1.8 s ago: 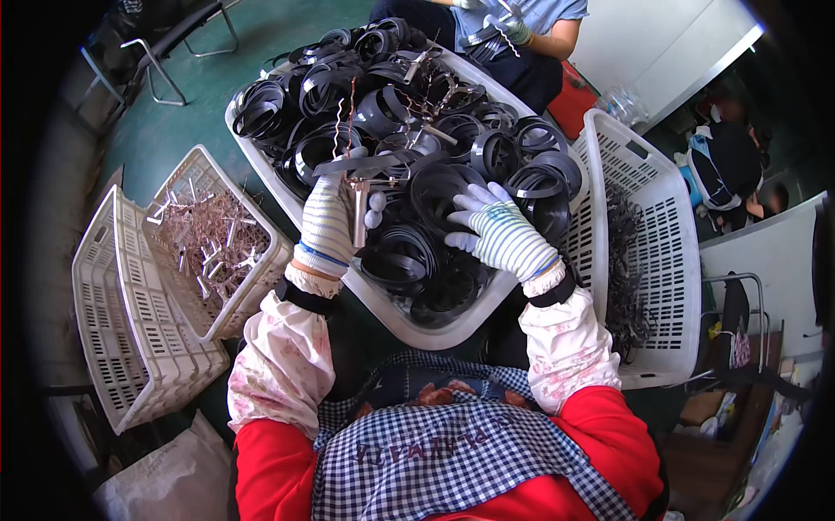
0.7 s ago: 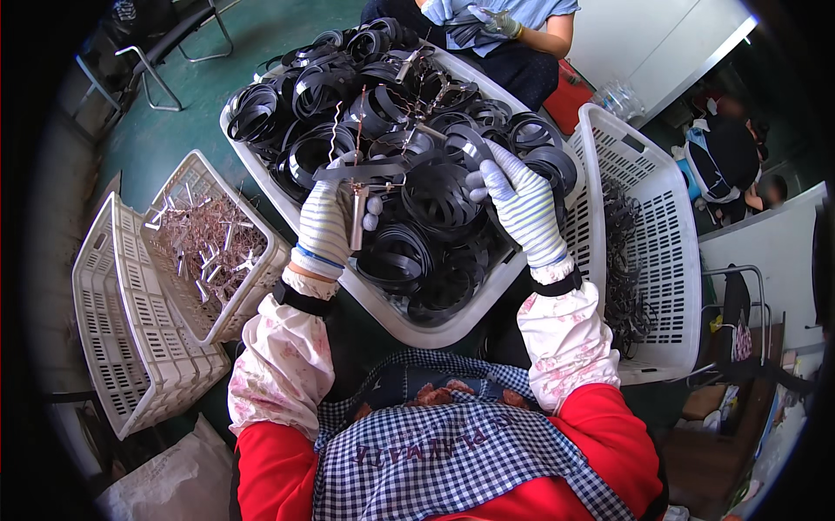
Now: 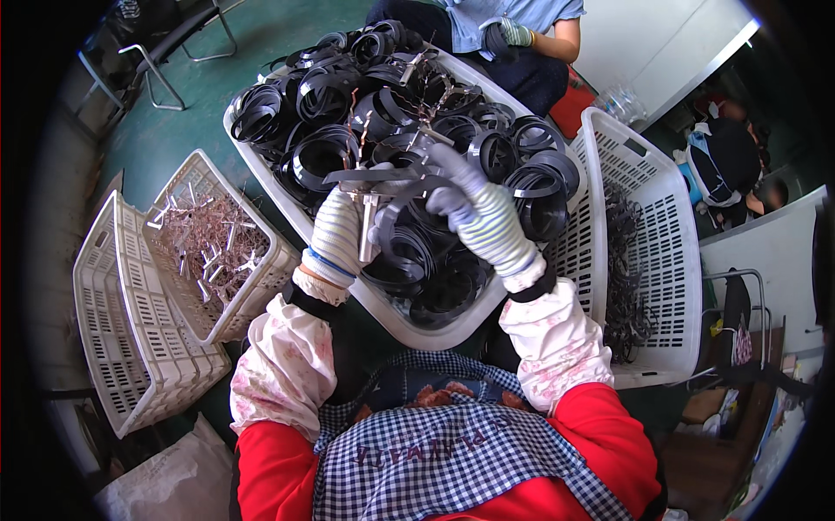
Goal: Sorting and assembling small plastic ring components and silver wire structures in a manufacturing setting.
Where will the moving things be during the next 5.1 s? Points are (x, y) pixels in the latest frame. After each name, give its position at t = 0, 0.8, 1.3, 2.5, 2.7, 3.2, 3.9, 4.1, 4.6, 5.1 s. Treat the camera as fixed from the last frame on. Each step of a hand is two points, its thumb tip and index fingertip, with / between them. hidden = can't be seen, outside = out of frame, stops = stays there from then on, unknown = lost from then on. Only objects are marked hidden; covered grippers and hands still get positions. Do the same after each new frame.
copper wire rack with black strips: (370, 176) (415, 209) (419, 206) (438, 243) (436, 246) (424, 209) (368, 176) (370, 175) (424, 207) (436, 216)
curved black plastic strips: (407, 202) (482, 191) (495, 184) (473, 229) (471, 233) (442, 200) (375, 168) (377, 169) (430, 205) (437, 212)
curved black plastic strips: hidden hidden hidden hidden hidden hidden (448, 186) (482, 142) (493, 173) (459, 205)
left hand: (352, 173)/(389, 171) (386, 190)/(385, 158) (381, 189)/(380, 157) (420, 240)/(446, 191) (423, 244)/(445, 192) (393, 197)/(393, 160) (336, 162)/(336, 142) (333, 162)/(333, 141) (387, 204)/(393, 161) (399, 221)/(419, 173)
right hand: (439, 193)/(436, 150) (495, 151)/(458, 146) (505, 152)/(492, 125) (455, 209)/(459, 198) (447, 219)/(457, 221) (491, 163)/(480, 181) (443, 219)/(451, 205) (483, 173)/(487, 162) (471, 175)/(451, 162) (457, 191)/(448, 179)

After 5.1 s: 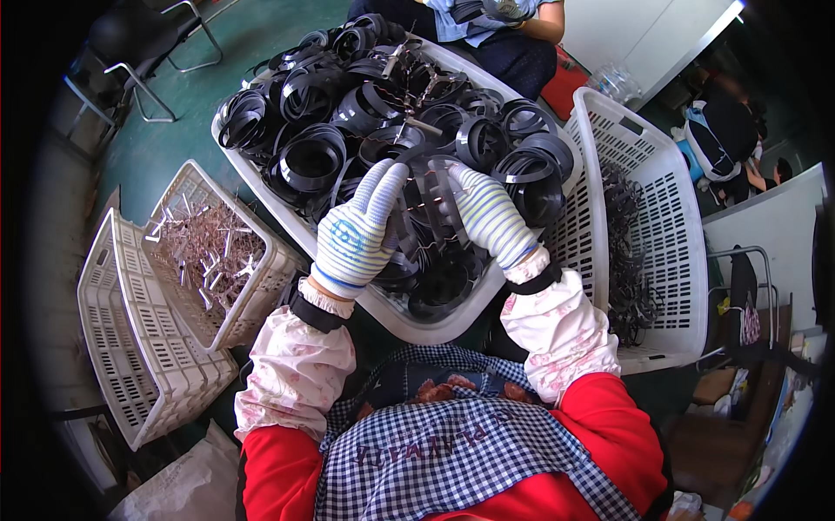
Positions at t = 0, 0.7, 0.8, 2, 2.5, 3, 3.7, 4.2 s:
copper wire rack with black strips: (424, 208) (419, 194) (414, 194) (592, 194) (664, 256) (664, 287) hidden hidden
left hand: (387, 216)/(402, 167) (371, 198)/(378, 154) (368, 197)/(373, 153) (386, 199)/(359, 144) (372, 185)/(357, 138) (397, 186)/(393, 140) (352, 165)/(331, 138) (201, 246)/(154, 228)
right hand: (445, 181)/(436, 170) (459, 158)/(453, 156) (457, 163)/(447, 159) (647, 211)/(645, 201) (683, 264)/(669, 278) (653, 273)/(653, 288) (427, 136)/(424, 127) (456, 199)/(449, 188)

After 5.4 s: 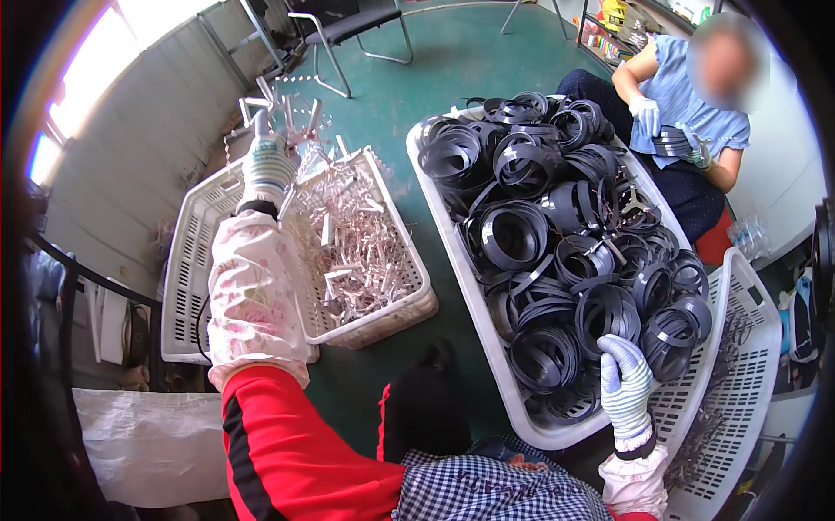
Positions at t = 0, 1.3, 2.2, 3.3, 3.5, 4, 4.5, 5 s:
bunch of copper wire racks: (284, 124) (614, 234) stops
three-pronged copper wire rack: hidden hidden (722, 225) (592, 354) (583, 359) (643, 318) (618, 341) (605, 341)
left hand: (292, 150)/(292, 126) (610, 238)/(608, 202) (608, 306)/(600, 257) (586, 298)/(594, 295) (566, 265)/(577, 285) (579, 362)/(584, 397) (550, 317)/(572, 394) (623, 433)/(655, 371)
right hand: (607, 355)/(606, 344) (661, 312)/(680, 296) (760, 223)/(747, 217) (598, 347)/(595, 329) (590, 354)/(587, 336) (666, 306)/(649, 313) (635, 321)/(612, 328) (579, 354)/(583, 343)

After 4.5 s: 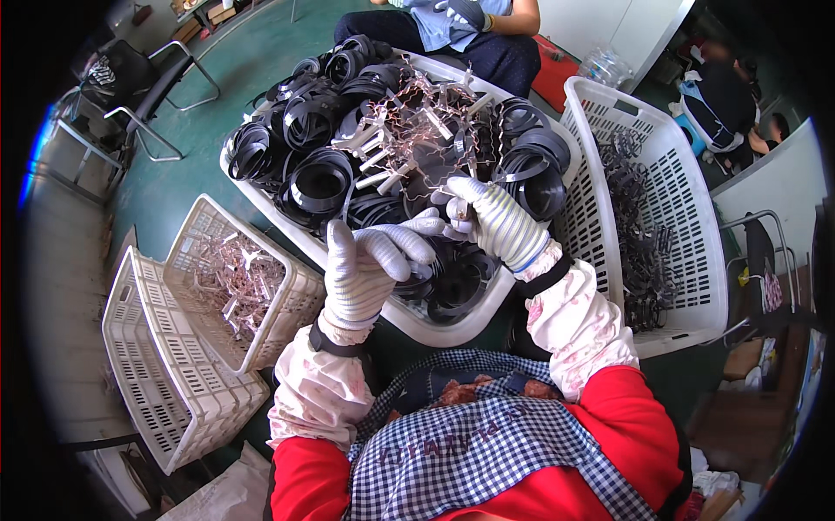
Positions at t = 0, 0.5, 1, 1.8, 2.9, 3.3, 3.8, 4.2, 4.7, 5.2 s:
three-pronged copper wire rack: (450, 208) (429, 215) (403, 224) (345, 217) (332, 222) (342, 220) (348, 217) (376, 227) (346, 211) (440, 237)
curved black plastic strips: hidden hidden hidden hidden (450, 197) (441, 180) (477, 174) (472, 182) (490, 188) (463, 205)
left hand: (316, 222)/(395, 276) (478, 285)/(467, 206) (428, 268)/(358, 168) (332, 216)/(298, 174) (335, 222)/(291, 176) (351, 223)/(299, 174) (364, 221)/(308, 171) (407, 241)/(340, 167) (390, 226)/(316, 162) (456, 269)/(429, 174)
right hand: (453, 181)/(438, 201) (417, 242)/(424, 231) (418, 214)/(405, 229) (437, 236)/(445, 220) (457, 229)/(452, 213) (469, 190)/(466, 179) (500, 157)/(501, 148) (479, 170)/(475, 160) (487, 160)/(479, 154) (448, 186)/(431, 169)

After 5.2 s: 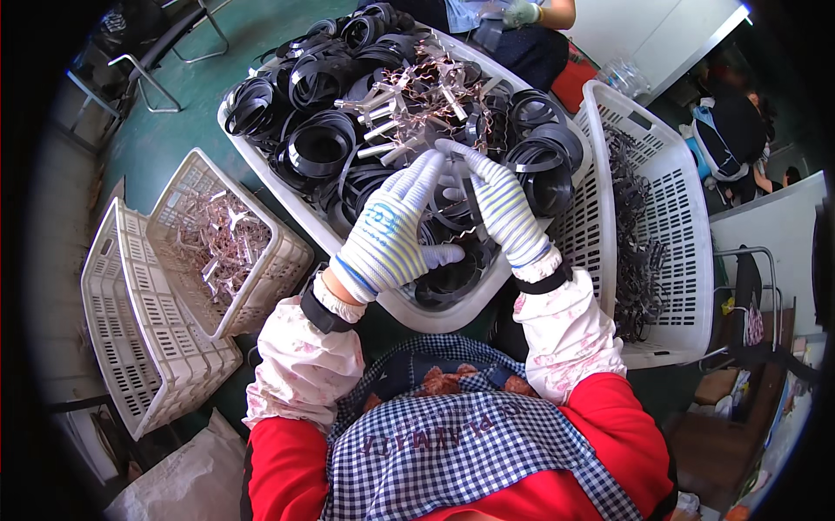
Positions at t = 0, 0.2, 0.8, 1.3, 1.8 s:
three-pronged copper wire rack: (441, 219) (436, 222) (413, 191) (406, 178) (385, 172)
curved black plastic strips: (467, 189) (442, 189) (409, 158) (411, 168) (388, 173)
left hand: (452, 255)/(439, 151) (454, 259)/(454, 165) (363, 164)/(398, 141) (393, 174)/(386, 134) (360, 166)/(413, 180)
right hand: (454, 167)/(439, 146) (448, 183)/(437, 167) (437, 230)/(449, 135) (432, 208)/(443, 155) (428, 217)/(441, 134)

